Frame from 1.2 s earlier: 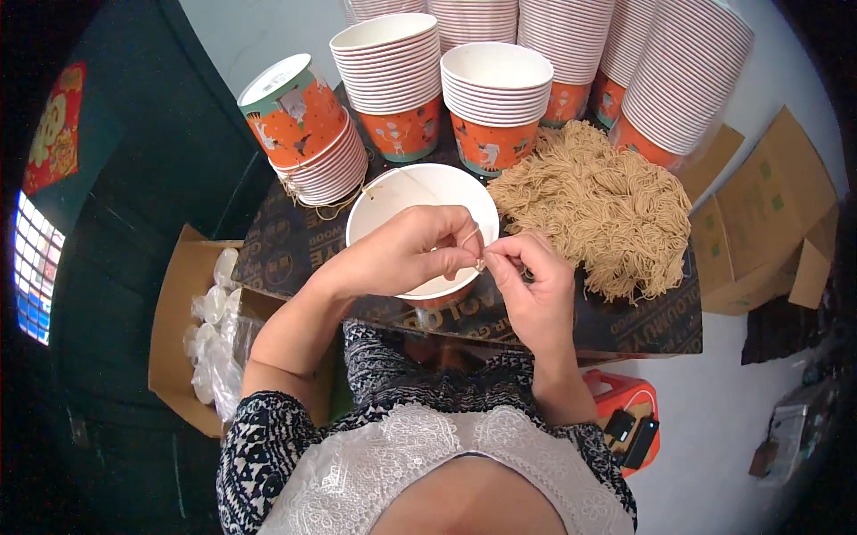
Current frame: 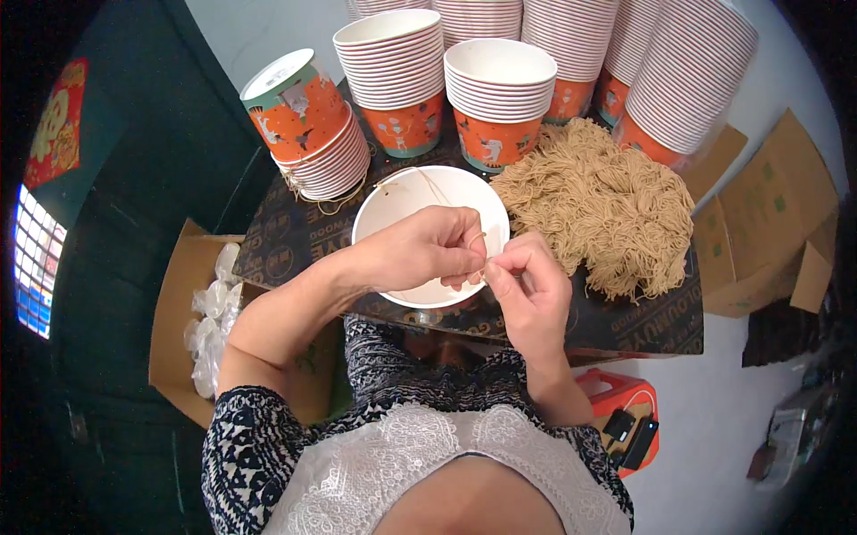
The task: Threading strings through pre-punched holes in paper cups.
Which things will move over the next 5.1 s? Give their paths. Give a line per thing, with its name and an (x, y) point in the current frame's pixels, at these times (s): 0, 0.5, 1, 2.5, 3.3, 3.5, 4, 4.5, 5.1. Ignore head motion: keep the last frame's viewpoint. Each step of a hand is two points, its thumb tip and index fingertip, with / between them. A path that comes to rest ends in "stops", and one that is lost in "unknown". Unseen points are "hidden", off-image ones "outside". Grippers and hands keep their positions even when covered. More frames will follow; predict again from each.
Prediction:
tan twine string: (481, 251) (476, 252) (479, 250) (467, 253) (471, 244) (451, 239) (477, 252) stops
left hand: (485, 267)/(477, 264) (477, 267)/(472, 262) (470, 281)/(468, 268) (456, 276)/(460, 267) (465, 271)/(468, 255) (464, 275)/(470, 267) (467, 270)/(474, 266) stops
right hand: (485, 269)/(494, 269) (486, 286)/(481, 276) (497, 264)/(493, 251) (483, 259)/(478, 252) (476, 238)/(481, 230) (468, 231)/(464, 218) (494, 275)/(499, 268) (485, 281)/(491, 268) (480, 269)/(488, 264)

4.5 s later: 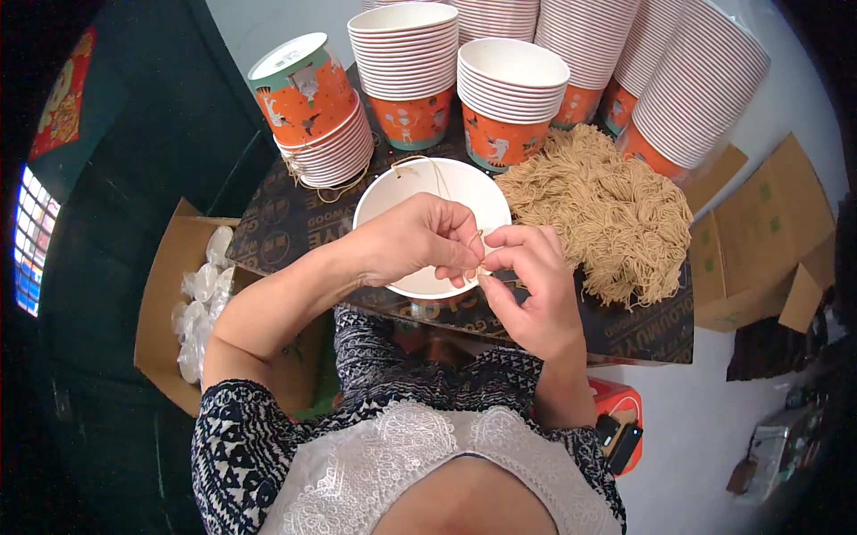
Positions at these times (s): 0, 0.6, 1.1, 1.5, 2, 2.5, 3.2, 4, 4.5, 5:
right hand: (486, 278)/(494, 266) (482, 267)/(491, 262) (492, 259)/(496, 265) (495, 258)/(494, 262) (492, 258)/(492, 262) (493, 261)/(494, 262) (491, 268)/(496, 264) (498, 277)/(494, 266) (489, 271)/(490, 268) (484, 273)/(480, 262)

